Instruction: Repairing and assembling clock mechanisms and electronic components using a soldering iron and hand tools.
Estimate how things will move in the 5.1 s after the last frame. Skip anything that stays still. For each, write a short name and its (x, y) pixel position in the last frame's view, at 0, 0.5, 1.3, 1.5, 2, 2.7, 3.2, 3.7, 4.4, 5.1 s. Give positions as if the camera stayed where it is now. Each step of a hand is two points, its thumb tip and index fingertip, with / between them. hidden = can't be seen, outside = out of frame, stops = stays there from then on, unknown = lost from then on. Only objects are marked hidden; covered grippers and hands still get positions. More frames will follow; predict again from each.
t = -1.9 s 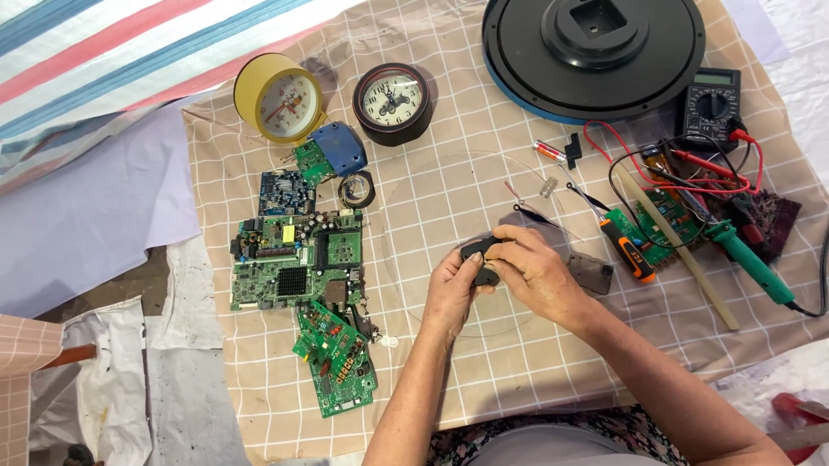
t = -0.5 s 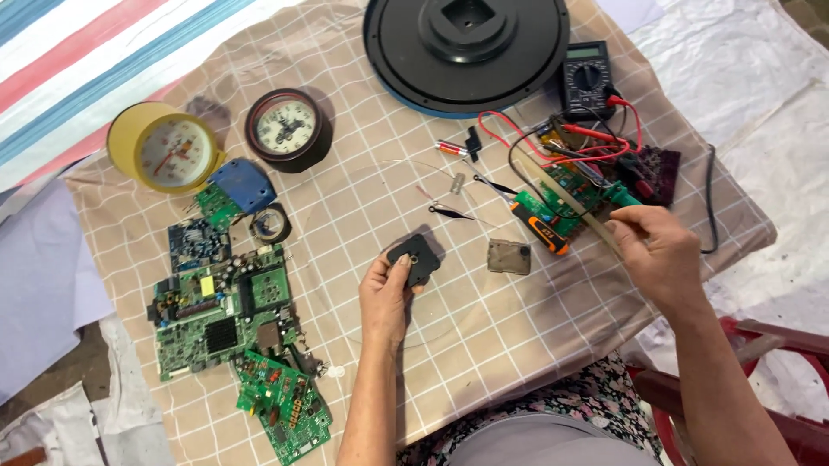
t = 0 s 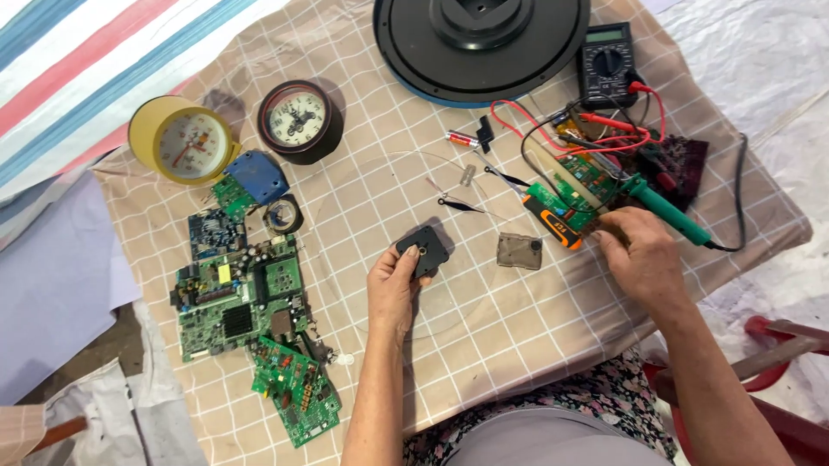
black square clock movement: (422, 251) (417, 251) (396, 281) (403, 278) (392, 267) (422, 269) (434, 273) (443, 273) (508, 246) (512, 236)
left hand: (416, 250)/(417, 247) (409, 251)/(411, 248) (384, 282)/(389, 278) (392, 281)/(395, 276) (381, 270)/(385, 266) (410, 269)/(411, 267) (426, 272)/(424, 262) (432, 272)/(412, 247) (448, 210)/(453, 185) (447, 201)/(442, 199)
right hand: (599, 234)/(602, 218) (600, 232)/(607, 214) (415, 239)/(403, 233) (419, 236)/(408, 234) (440, 245)/(425, 236) (449, 246)/(440, 241) (437, 260)/(427, 257) (445, 262)/(438, 262) (516, 238)/(509, 239) (522, 225)/(515, 228)

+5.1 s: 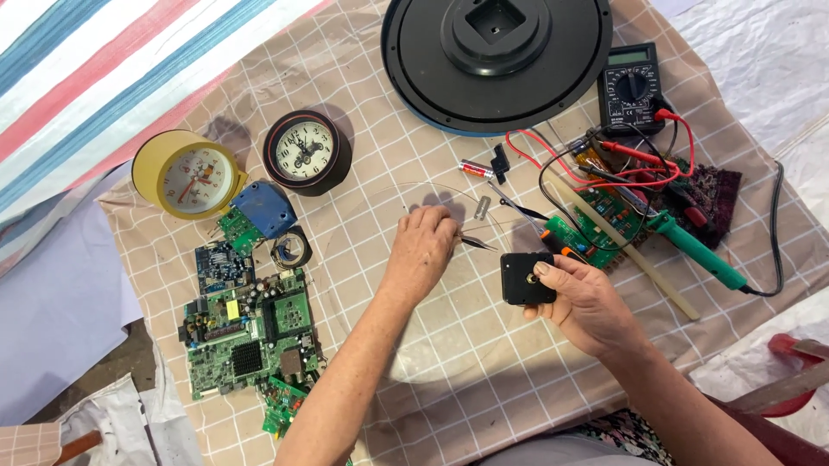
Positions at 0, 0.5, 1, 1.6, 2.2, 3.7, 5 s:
black square clock movement: (527, 278) (525, 265) (527, 267) (520, 271) (521, 268) (493, 221) (505, 209)
large clear glass disc: (420, 282) (419, 286) (431, 286) (424, 316) (419, 310) (411, 313) (411, 313)
black clock pointer: (475, 242) (475, 242) (475, 242) (475, 242) (475, 242) (470, 263) hidden
left hand: (458, 236)/(453, 233) (460, 185)/(455, 183) (363, 224)/(351, 211) (349, 324)/(323, 311) (346, 380)/(321, 359) (452, 268)/(450, 265) (447, 308)/(451, 302)
right hand: (538, 267)/(530, 269) (534, 253)/(528, 256) (536, 253)/(529, 257) (533, 258)/(529, 260) (532, 260)/(522, 250) (498, 220)/(518, 194) (553, 273)/(550, 253)

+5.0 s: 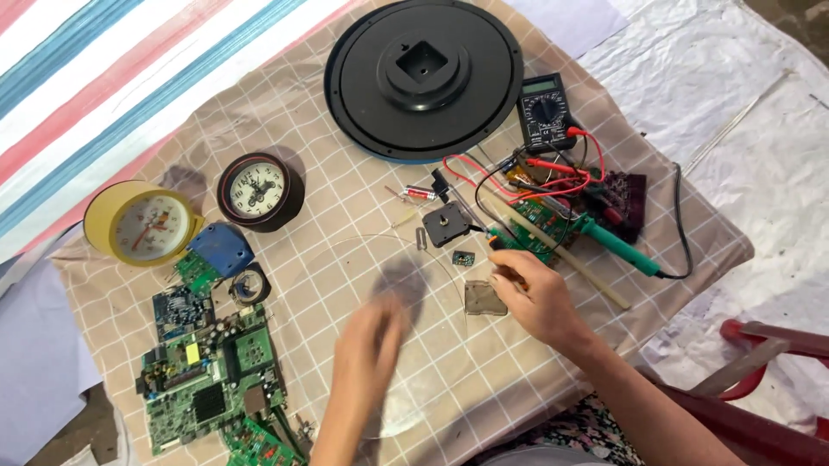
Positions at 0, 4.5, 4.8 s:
green-handled soldering iron: (606, 239) (702, 205) (624, 225)
left hand: (399, 321)/(403, 316) (310, 186)/(227, 162) (303, 187)/(233, 162)
right hand: (495, 278)/(490, 260) (720, 250)/(719, 232) (639, 255)/(657, 241)

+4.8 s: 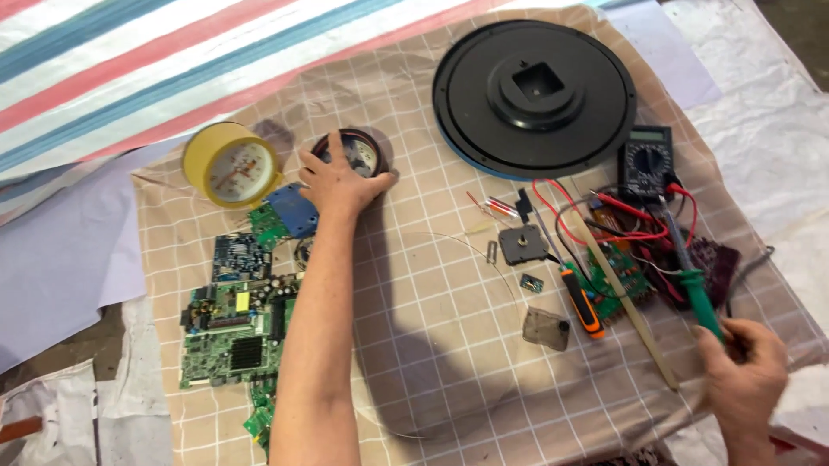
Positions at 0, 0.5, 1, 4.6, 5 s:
large clear glass disc: (425, 331) (425, 331) (419, 335) (543, 86) (543, 86)
left hand: (393, 173)/(334, 133) (402, 184)/(340, 134) (359, 388)/(332, 361) (631, 406)/(623, 406) (447, 190)/(382, 143)
right hand: (704, 331)/(728, 323) (720, 325)/(777, 315) (498, 405)/(493, 378) (442, 342)/(435, 335) (451, 327)/(443, 320)

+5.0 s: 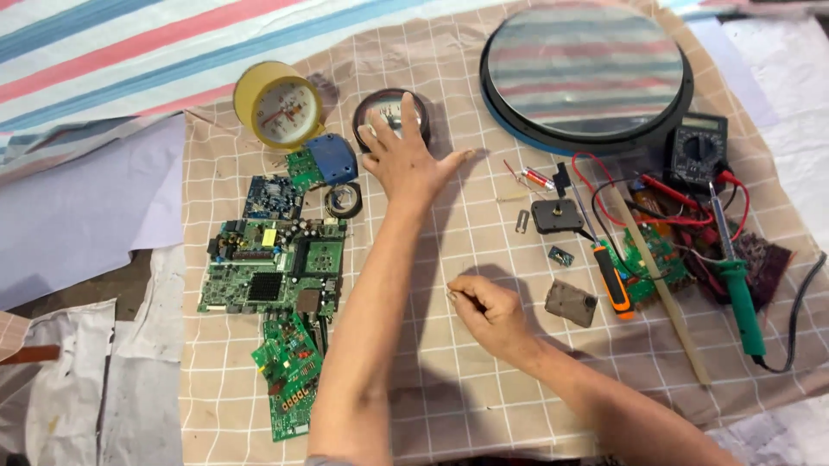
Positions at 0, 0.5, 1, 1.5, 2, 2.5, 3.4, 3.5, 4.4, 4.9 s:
dark ring-shaped clock casing: (391, 122) (395, 123) (379, 152) (388, 205) (430, 228) (415, 174) (392, 89) stops
cream clock dial with black movement: (390, 118) (400, 115) (423, 141) (423, 141) (423, 141) (423, 141) (423, 141) (423, 141) (404, 144) (384, 143)
small clear clock lens: (394, 121) (400, 115) (423, 137) (423, 137) (423, 137) (423, 137) (423, 137) (423, 137) (413, 142) (408, 131)
left hand: (470, 156)/(411, 99) (439, 126)/(378, 94) (388, 144)/(350, 129) (327, 223)/(392, 181) (371, 221)/(424, 197) (343, 213)/(364, 212) (362, 210)/(376, 214) (361, 210)/(375, 213) (364, 202)/(377, 205) (365, 203)/(378, 207)
right hand: (457, 295)/(450, 287) (454, 299)/(450, 287) (455, 295)/(450, 287) (475, 275)/(466, 267) (467, 236)/(467, 220) (454, 189)/(453, 192) (420, 92)/(430, 93) (415, 91)/(435, 94) (380, 168)/(405, 113) (380, 149)/(408, 92)

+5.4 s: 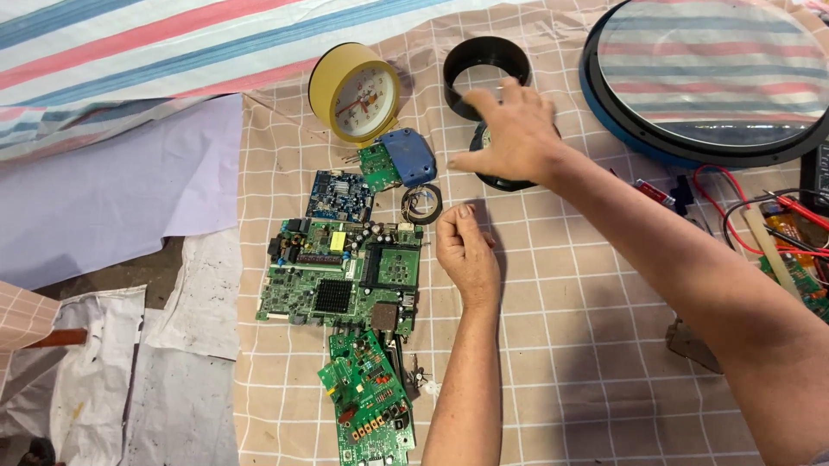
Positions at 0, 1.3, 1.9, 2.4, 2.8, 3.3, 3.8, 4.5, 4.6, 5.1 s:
cream clock dial with black movement: (499, 145) (499, 145) (515, 147) (523, 146) (536, 153) (588, 174) (661, 196) (606, 287) (595, 288) (580, 290)
round black clock back cover: (503, 181) (503, 181) (503, 181) (495, 173) (505, 182) (527, 211) stops
small clear clock lens: (477, 136) (437, 153) stops
left hand: (461, 212)/(473, 217) (459, 208)/(470, 211) (459, 210)/(468, 212) (460, 209)/(469, 210) (463, 208)/(470, 210) (455, 214)/(459, 195) (451, 215)/(454, 203) (528, 227)/(540, 219) (540, 237)/(543, 229) (546, 246)/(543, 243)
right hand: (448, 163)/(463, 96) (406, 185)/(420, 127) (493, 176)/(511, 106) (492, 184)/(508, 113) (505, 196)/(520, 121) (579, 188)/(553, 150) (695, 170)/(626, 174) (630, 243)/(561, 282) (619, 245)/(559, 283) (585, 275)/(581, 246)

